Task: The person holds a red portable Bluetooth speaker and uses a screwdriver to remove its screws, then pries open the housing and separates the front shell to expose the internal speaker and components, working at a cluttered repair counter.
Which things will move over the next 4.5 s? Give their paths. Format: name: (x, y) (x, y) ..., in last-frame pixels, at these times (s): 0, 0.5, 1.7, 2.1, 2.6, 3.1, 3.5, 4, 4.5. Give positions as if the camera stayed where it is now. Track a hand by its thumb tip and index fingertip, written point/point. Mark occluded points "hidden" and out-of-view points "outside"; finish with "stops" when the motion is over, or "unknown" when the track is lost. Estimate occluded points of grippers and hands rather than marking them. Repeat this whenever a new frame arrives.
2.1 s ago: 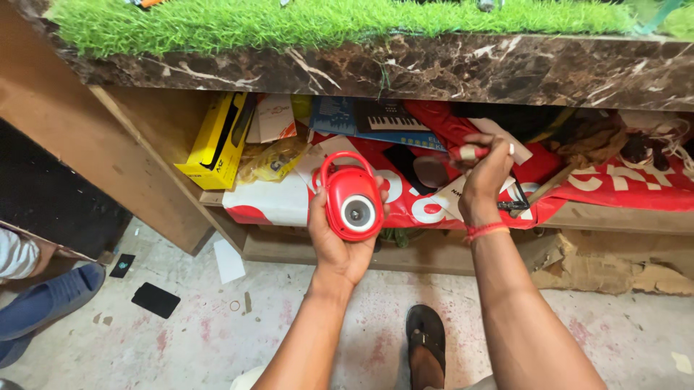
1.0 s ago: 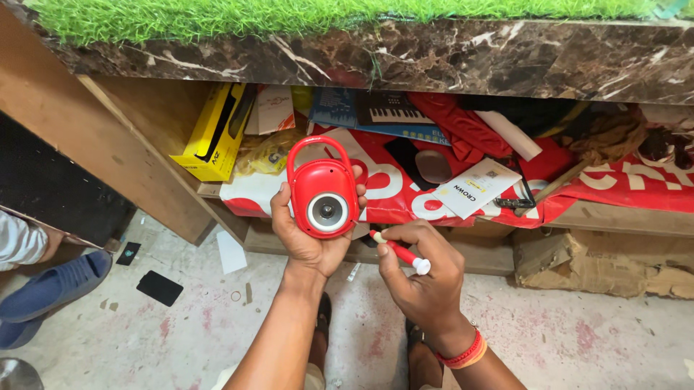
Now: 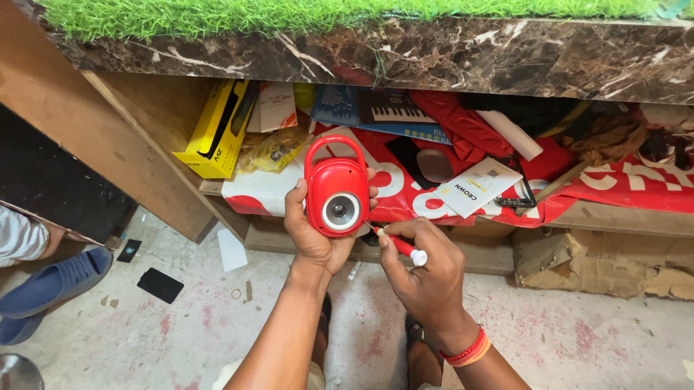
red portable speaker: (337, 193) (339, 193) (352, 213) (353, 211) (350, 208) (346, 206) stops
red screwdriver with white cap: (396, 242) (397, 227) (402, 216) (403, 216) (400, 216) (397, 216) (400, 216) (397, 216) (405, 214)
left hand: (299, 177)/(356, 163) (307, 176)/(356, 165) (327, 192)/(361, 199) (326, 192)/(362, 197) (324, 190)/(359, 189) (318, 188)/(353, 184) (317, 187)/(354, 182) stops
right hand: (384, 237)/(390, 231) (385, 232)/(409, 213) (404, 212)/(422, 201) (405, 214)/(425, 204) (406, 216)/(423, 206) (404, 219)/(420, 207) (409, 215)/(426, 203) (404, 217)/(423, 202) (408, 215)/(420, 192)

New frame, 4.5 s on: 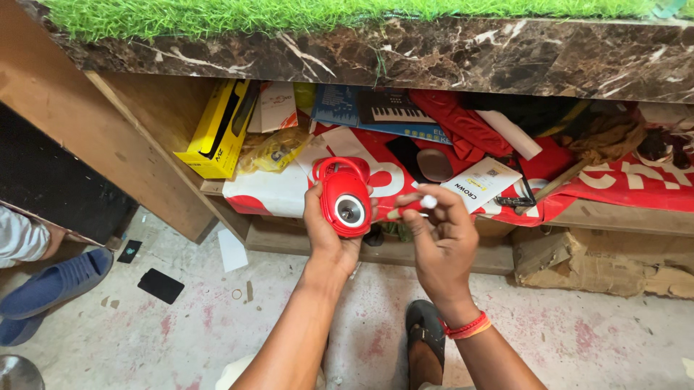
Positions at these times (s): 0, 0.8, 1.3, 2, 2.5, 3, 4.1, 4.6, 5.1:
red portable speaker: (346, 199) (353, 194) (428, 230) (428, 224) (427, 215) (458, 212) (454, 216) (447, 216) (445, 216)
red screwdriver with white cap: (406, 209) (428, 195) (373, 187) hidden hidden (411, 167) (414, 174) (403, 176) (402, 178)
left hand: (315, 182)/(353, 175) (318, 177)/(368, 163) (443, 254)/(430, 208) (442, 251)/(419, 199) (439, 247)/(394, 178) (442, 247)/(413, 198) (409, 215)/(406, 209) (399, 212)/(397, 212) (396, 210)/(395, 212)
right hand: (408, 210)/(420, 188) (459, 203)/(447, 196) (419, 199)/(387, 187) (431, 204)/(397, 187) (471, 195)/(415, 181) (500, 192)/(447, 174) (494, 189)/(441, 178) (485, 188)/(431, 181) (481, 189)/(430, 181)

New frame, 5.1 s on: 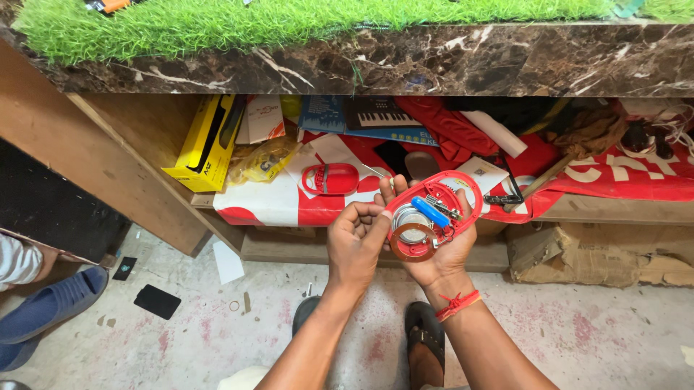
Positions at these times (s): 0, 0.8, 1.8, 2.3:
red portable speaker: (433, 216) (433, 213) (393, 213) (359, 194)
red screwdriver with white cap: (388, 180) (392, 176) (388, 202) (387, 214)
left hand: (385, 212)/(384, 214) (416, 232)/(386, 197) (403, 239)/(364, 182) (353, 194)/(351, 189)
right hand: (467, 187)/(416, 182) (463, 192)/(418, 174) (415, 194)/(382, 191) (405, 194)/(376, 204)

